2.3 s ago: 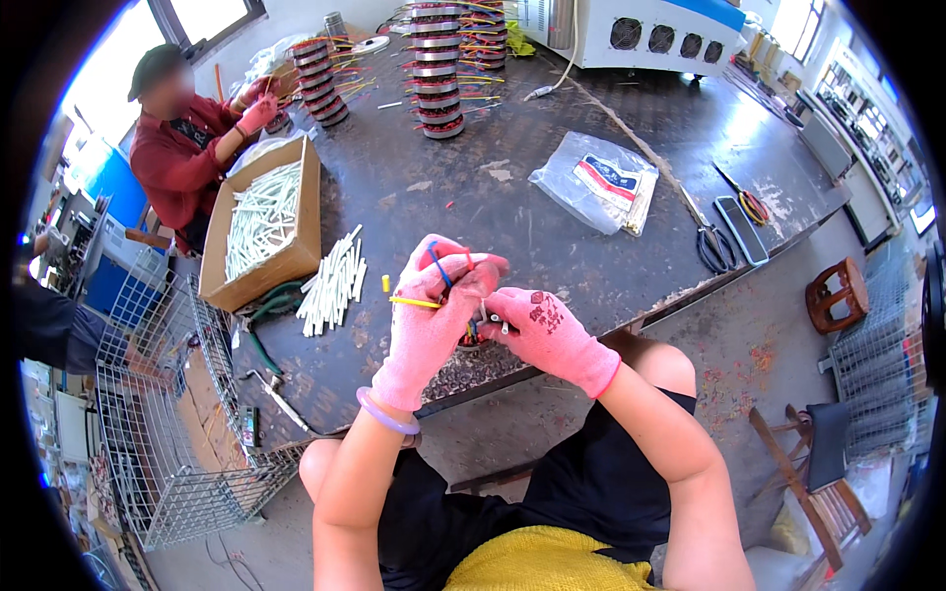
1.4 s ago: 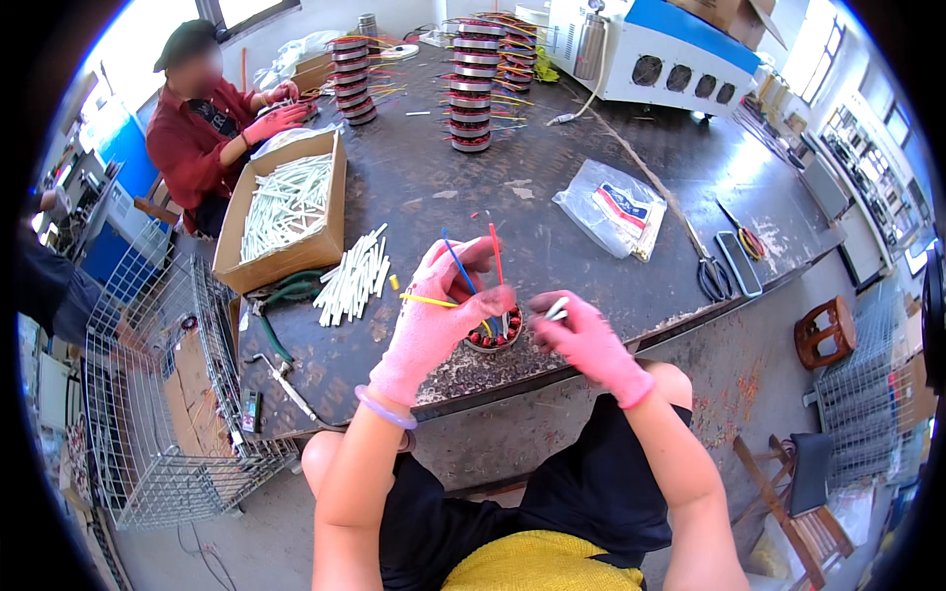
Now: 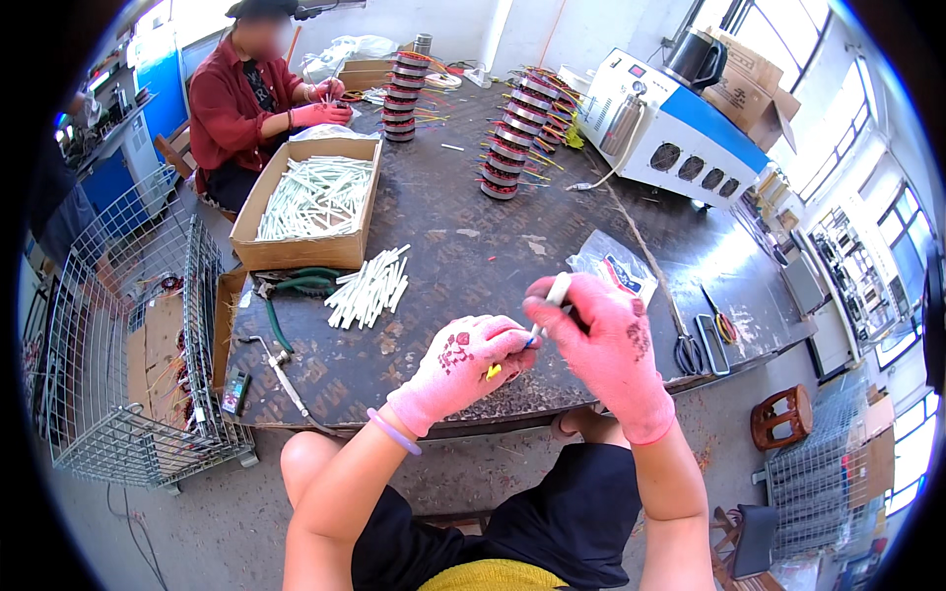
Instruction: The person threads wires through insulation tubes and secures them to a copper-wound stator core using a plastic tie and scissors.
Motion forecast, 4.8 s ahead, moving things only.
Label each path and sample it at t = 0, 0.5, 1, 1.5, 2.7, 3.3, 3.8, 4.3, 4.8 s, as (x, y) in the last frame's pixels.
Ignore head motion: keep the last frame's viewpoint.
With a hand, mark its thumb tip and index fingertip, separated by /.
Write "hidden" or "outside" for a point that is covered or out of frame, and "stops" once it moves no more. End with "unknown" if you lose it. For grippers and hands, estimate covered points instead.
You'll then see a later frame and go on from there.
copper-wound stator core with red, blue and yellow wires: (510, 368) (511, 371) (503, 369) (519, 366) (521, 367) (521, 363) (523, 366) stops
long white insulation tube: (550, 306) (559, 321) hidden hidden (545, 357) hidden hidden hidden hidden
long white insulation tube: hidden (580, 338) (526, 377) hidden (602, 380) (634, 317) (595, 312) (568, 332) (551, 330)
left hand: (525, 358)/(527, 346) (524, 360)/(531, 346) (533, 345)/(553, 335) (550, 328)/(562, 323) (530, 337)/(532, 339) (519, 362)/(512, 359) (524, 370)/(520, 356) (540, 381)/(544, 326) (545, 347)/(561, 304)
right hand: (541, 313)/(544, 294) (542, 338)/(540, 318) (510, 370)/(517, 367) (527, 365)/(531, 360) (600, 370)/(571, 370) (612, 317)/(603, 311) (581, 320)/(573, 319) (539, 352)/(552, 337) (534, 341)/(546, 324)

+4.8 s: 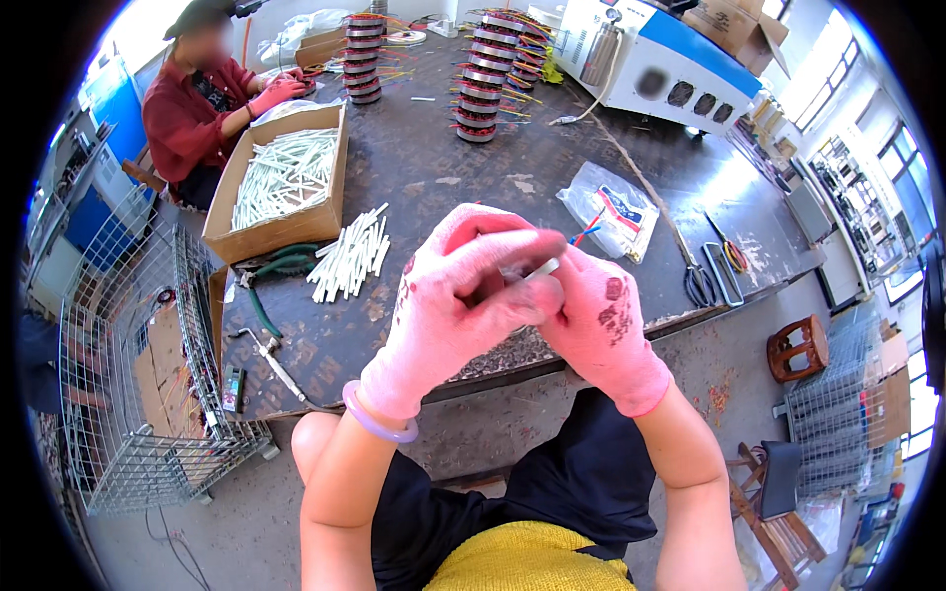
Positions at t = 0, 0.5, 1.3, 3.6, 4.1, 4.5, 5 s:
copper-wound stator core with red, blue and yellow wires: (526, 316) (527, 315) hidden (517, 314) (508, 331) (514, 329) (507, 316)
long white insulation tube: (540, 272) (578, 255) hidden (513, 321) (517, 319) stops
left hand: (534, 292)/(546, 241) (527, 318)/(530, 309) (526, 305)/(559, 294) (485, 305)/(491, 287) (517, 293)/(530, 288) (526, 293)/(532, 292) (488, 348)/(504, 325)
right hand: (523, 287)/(533, 266) (547, 275)/(566, 276) (509, 333)/(518, 323) (532, 348)/(531, 312) (510, 331)/(516, 324) (509, 337)/(515, 328) (503, 360)/(517, 354)

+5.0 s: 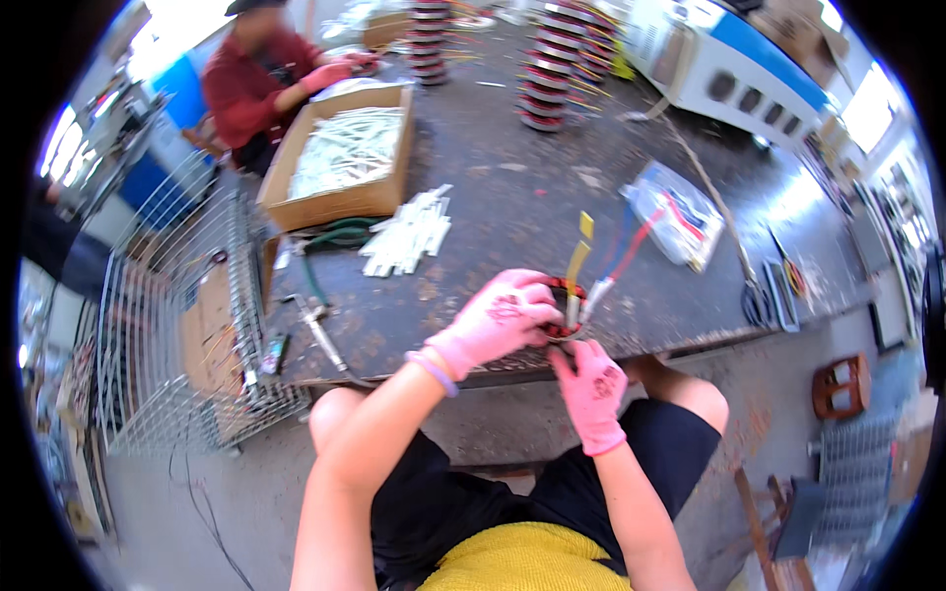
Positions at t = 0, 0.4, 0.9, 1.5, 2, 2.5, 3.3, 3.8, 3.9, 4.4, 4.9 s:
copper-wound stator core with red, blue and yellow wires: (559, 310) (563, 310) (556, 310) (556, 310) (556, 310) (558, 310) (557, 310) (527, 320) (509, 324) (505, 322) (516, 318)
long white insulation tube: (590, 300) (590, 300) (590, 300) (590, 300) (590, 300) (590, 300) (590, 300) (558, 320) (542, 324) (529, 324) (537, 325)
long white insulation tube: (572, 312) (572, 312) (572, 312) (572, 312) (572, 312) (572, 312) (572, 312) (537, 328) (520, 327) stops
short white insulation tube: hidden hidden hidden hidden (498, 380) (557, 387) (556, 359) (510, 323) (490, 322) hidden hidden
left hand: (536, 341)/(554, 320) (545, 342)/(559, 320) (378, 244)/(368, 238) (362, 241)/(359, 238) (490, 380)/(496, 361) (534, 347)/(554, 325) (545, 353)/(559, 312) (514, 344)/(512, 291) (494, 340)/(489, 289) (490, 342)/(496, 297) (502, 331)/(488, 290)
right hand: (550, 355)/(564, 351) (568, 340)/(566, 357) (533, 421)/(528, 426) (535, 423)/(525, 426) (508, 399)/(496, 397) (562, 399)/(551, 405) (562, 351)/(547, 367) (535, 355)/(544, 299) (517, 360)/(532, 307) (509, 362)/(530, 317) (527, 312)/(520, 301)

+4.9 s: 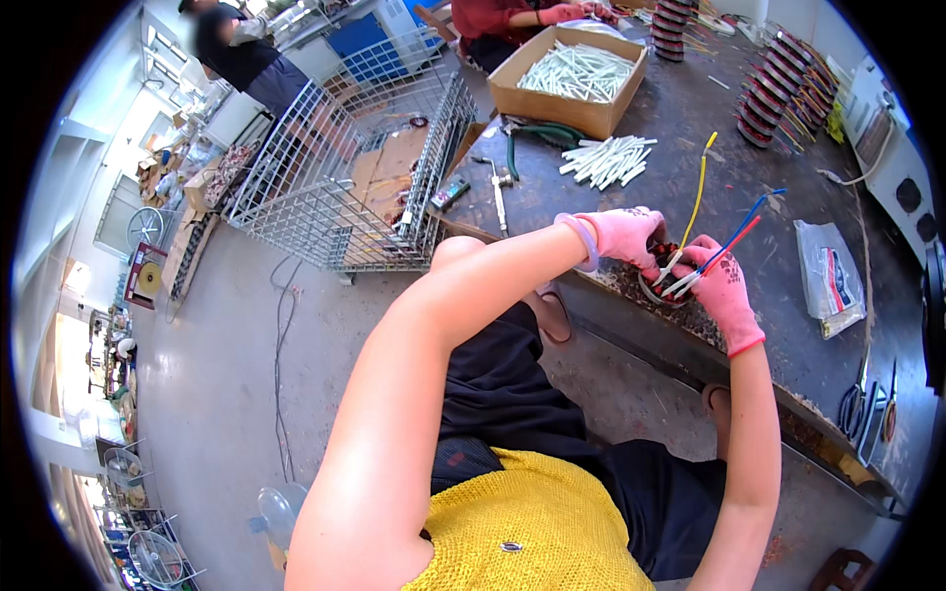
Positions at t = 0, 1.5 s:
left hand: (651, 275)/(655, 238) (644, 312)/(656, 276)
right hand: (678, 271)/(677, 260) (671, 290)/(669, 284)

